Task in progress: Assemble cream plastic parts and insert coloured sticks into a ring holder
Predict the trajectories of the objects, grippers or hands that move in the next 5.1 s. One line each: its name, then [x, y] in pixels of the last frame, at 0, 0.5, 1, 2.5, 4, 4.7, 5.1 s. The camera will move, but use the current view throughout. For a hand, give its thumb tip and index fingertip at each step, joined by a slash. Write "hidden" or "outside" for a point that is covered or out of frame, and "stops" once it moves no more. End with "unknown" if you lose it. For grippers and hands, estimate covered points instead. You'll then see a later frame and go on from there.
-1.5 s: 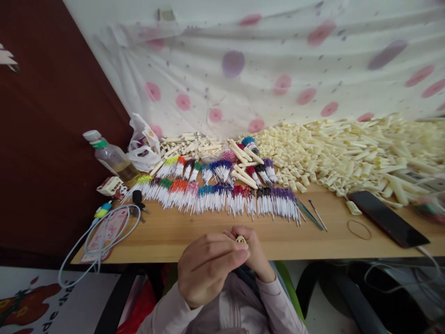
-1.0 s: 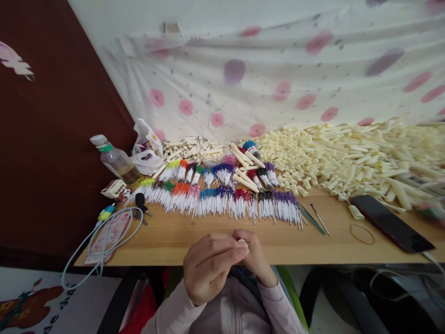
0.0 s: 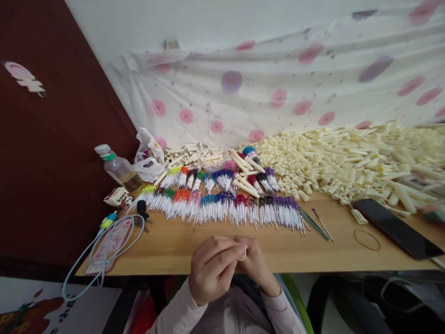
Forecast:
cream plastic pen barrel: [243, 253] [242, 251] [241, 252] [244, 251] [246, 250] [245, 244] [243, 244]
orange-tipped stick: hidden hidden hidden [252, 253] [250, 254] [243, 245] [242, 245]
left hand: [236, 254]/[248, 247] [212, 228]/[217, 220] [178, 197]/[175, 200] [250, 265]/[264, 264] [247, 264]/[266, 263] [234, 245]/[237, 233] [198, 195]/[195, 197]

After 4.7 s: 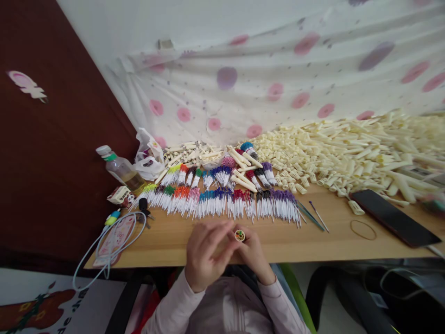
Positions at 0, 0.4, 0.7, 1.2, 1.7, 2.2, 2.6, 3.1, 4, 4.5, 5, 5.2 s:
cream plastic pen barrel: [240, 236] [239, 236] [238, 237] [237, 236] [237, 237] [236, 237] [242, 238] [250, 237] [250, 233] stops
pink-tipped stick: hidden hidden hidden hidden hidden [197, 193] [195, 193] [245, 246] [250, 234] hidden hidden hidden
left hand: [226, 235]/[228, 223] [196, 191]/[193, 193] [199, 193]/[196, 197] [194, 188]/[191, 193] [200, 196]/[196, 198] [199, 196]/[197, 199] [195, 187]/[191, 180] [227, 254]/[237, 249] [246, 245]/[266, 240] [242, 239]/[262, 233] [202, 198]/[201, 201] [203, 199]/[202, 203]
right hand: [228, 232]/[238, 244] [228, 230]/[238, 244] [227, 231]/[237, 244] [228, 233]/[238, 245] [227, 232]/[238, 244] [227, 233]/[237, 245] [230, 230]/[239, 241] [236, 226]/[244, 240] stops

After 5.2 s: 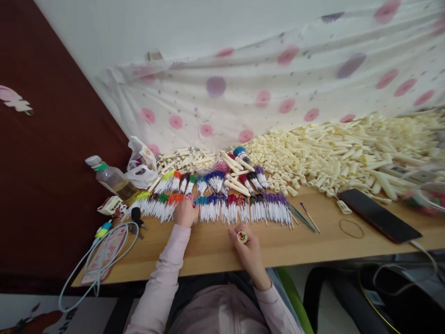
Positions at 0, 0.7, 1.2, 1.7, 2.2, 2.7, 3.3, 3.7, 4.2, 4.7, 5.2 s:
cream plastic pen barrel: [242, 238] [243, 240] [243, 239] [243, 240] [243, 226] [239, 230] [243, 231] [244, 240] [244, 240] [243, 239] [240, 237]
light-blue-tipped stick: [195, 203] [226, 243] [235, 242] [242, 242] [243, 226] [239, 230] hidden hidden hidden hidden hidden
dark-blue-tipped stick: hidden hidden hidden hidden hidden hidden [211, 192] [215, 237] [242, 240] [241, 239] hidden
left hand: [197, 206]/[197, 210] [220, 245]/[211, 231] [238, 252]/[251, 249] [240, 252]/[254, 249] [206, 203]/[206, 205] [213, 203]/[210, 204] [212, 192]/[211, 194] [213, 237]/[193, 223] [233, 248]/[245, 242] [234, 246]/[241, 240] [234, 240]/[242, 235]

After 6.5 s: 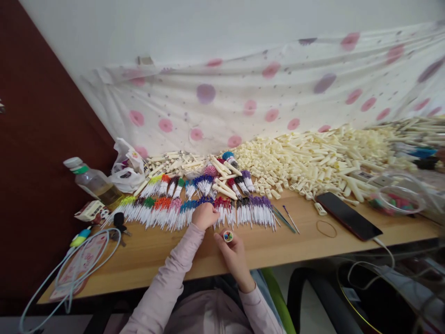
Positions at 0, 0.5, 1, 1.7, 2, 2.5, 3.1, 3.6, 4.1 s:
cream plastic pen barrel: [228, 237] [228, 238] [227, 238] [226, 243] [225, 245] [225, 244] [225, 240] [209, 221] [210, 217]
indigo-tipped stick: [215, 219] [210, 203] [200, 229] [212, 258] [221, 249] [221, 246] hidden hidden hidden
metal tweezers: [284, 219] [284, 219] [284, 219] [284, 219] [284, 219] [284, 219] [284, 219] [284, 219] [277, 211]
left hand: [218, 214]/[217, 218] [211, 207]/[209, 207] [194, 227]/[189, 216] [200, 261]/[205, 263] [213, 261]/[226, 260] [214, 258]/[230, 256] [217, 246]/[226, 239] [215, 220]/[221, 222] [214, 219]/[217, 224]
right hand: [216, 235]/[224, 246] [217, 235]/[224, 247] [217, 236]/[221, 245] [217, 239]/[219, 248] [216, 241]/[219, 247] [215, 242]/[219, 247] [217, 238]/[219, 245] [224, 234]/[223, 222] [274, 207]/[279, 215]

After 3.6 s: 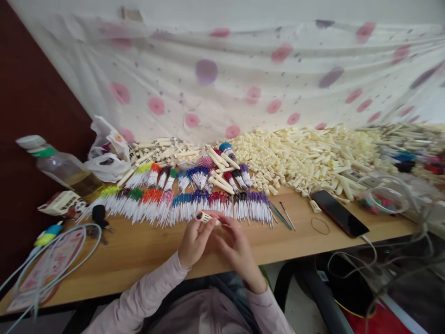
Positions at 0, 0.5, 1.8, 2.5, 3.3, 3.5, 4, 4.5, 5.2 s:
cream plastic pen barrel: [207, 219] [207, 213] [193, 204] [194, 204] [191, 212] [192, 211] [189, 207] stops
metal tweezers: [281, 216] [275, 207] [203, 210] [201, 209] stops
left hand: [214, 219]/[221, 220] [212, 216]/[215, 222] [189, 206]/[196, 197] [190, 207]/[197, 196] [187, 213]/[193, 207] [187, 213]/[195, 206] [187, 204]/[187, 201] [187, 205]/[184, 198] [186, 206]/[191, 201]
right hand: [223, 232]/[222, 219] [272, 203]/[276, 211] [207, 204]/[201, 206] [210, 204]/[201, 205] stops

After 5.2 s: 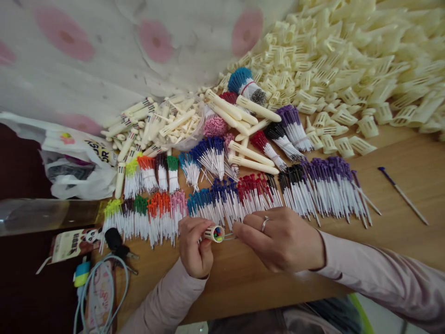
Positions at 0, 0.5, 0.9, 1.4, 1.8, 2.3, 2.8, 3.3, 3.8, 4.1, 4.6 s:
cream plastic pen barrel: [216, 234] [217, 242] [215, 240] [219, 239] [219, 244] [219, 243] [217, 237] [219, 238] [219, 241] [218, 241] [213, 241]
left hand: [207, 240]/[212, 224] [206, 247]/[217, 230] [205, 246]/[216, 229] [209, 245]/[218, 229] [209, 248]/[220, 232] [209, 247]/[219, 231] [212, 240]/[210, 227] [209, 245]/[218, 229] [210, 247]/[218, 230] [210, 246]/[218, 230] [208, 244]/[209, 230]

